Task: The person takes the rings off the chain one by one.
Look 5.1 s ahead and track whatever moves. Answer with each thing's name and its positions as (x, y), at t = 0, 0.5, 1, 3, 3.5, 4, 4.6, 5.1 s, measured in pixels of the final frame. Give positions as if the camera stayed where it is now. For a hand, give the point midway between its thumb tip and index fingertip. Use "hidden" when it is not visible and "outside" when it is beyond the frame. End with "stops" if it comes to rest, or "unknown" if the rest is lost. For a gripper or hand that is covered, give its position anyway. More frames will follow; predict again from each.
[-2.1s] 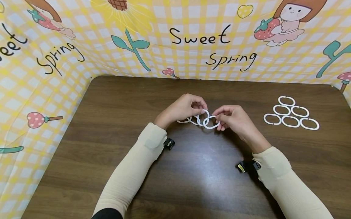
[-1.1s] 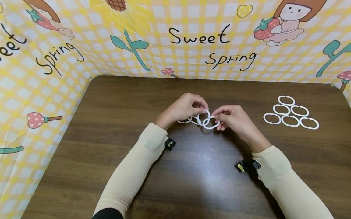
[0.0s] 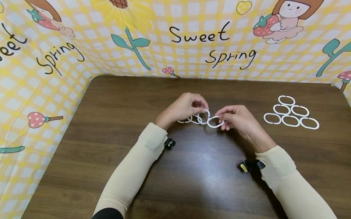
white plastic C-ring: (216, 122) (233, 118) (269, 112) hidden hidden (318, 111) stops
right hand: (211, 116) (228, 112) (265, 107) unknown

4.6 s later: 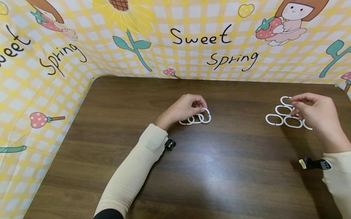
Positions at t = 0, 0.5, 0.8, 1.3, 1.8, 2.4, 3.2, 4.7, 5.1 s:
white plastic C-ring: (205, 116) (206, 116) (207, 115) (206, 115) (207, 115) (207, 115) (208, 114) (212, 114) (213, 114)
left hand: (198, 109) (197, 109) (197, 110) (196, 109) (197, 109) (197, 109) (196, 112) (190, 116) (190, 115)
right hand: (283, 101) (251, 105) (237, 107) (217, 114) (209, 116) (204, 116) (205, 116) (211, 114) (212, 114)

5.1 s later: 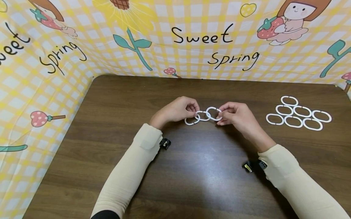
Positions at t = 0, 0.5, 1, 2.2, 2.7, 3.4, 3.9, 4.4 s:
white plastic C-ring: (214, 114) (214, 116) (213, 117) (212, 121) (212, 121) (210, 121) (210, 122) (223, 119)
white plastic C-ring: (192, 120) (192, 120) (192, 120) (192, 120) (192, 120) (197, 123) stops
right hand: (212, 113) (210, 112) (209, 113) (206, 114) (206, 115) (205, 115) (206, 116) (218, 113)

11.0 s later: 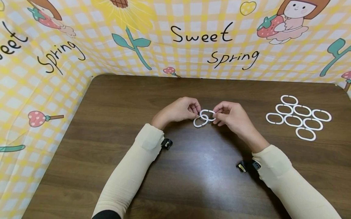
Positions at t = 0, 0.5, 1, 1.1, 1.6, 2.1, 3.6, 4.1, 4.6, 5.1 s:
white plastic C-ring: (208, 115) (208, 115) (210, 114) (211, 115) (213, 115) stops
white plastic C-ring: (201, 121) (201, 120) (200, 120) (200, 120) (201, 119) (203, 116) (207, 111) stops
left hand: (192, 115) (193, 116) (193, 117) (193, 117) (192, 117) (194, 115) (197, 111) (198, 110) (198, 110) (199, 107)

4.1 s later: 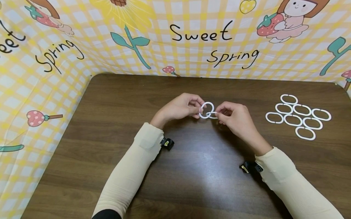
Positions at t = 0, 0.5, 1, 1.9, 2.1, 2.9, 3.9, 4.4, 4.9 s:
white plastic C-ring: (214, 115) (215, 115) (214, 116) (215, 115) (215, 116) (236, 117) (283, 129) (286, 130) (285, 131)
right hand: (210, 114) (210, 114) (209, 113) (211, 114) (211, 114) (233, 113) (281, 124) (285, 126) (284, 127)

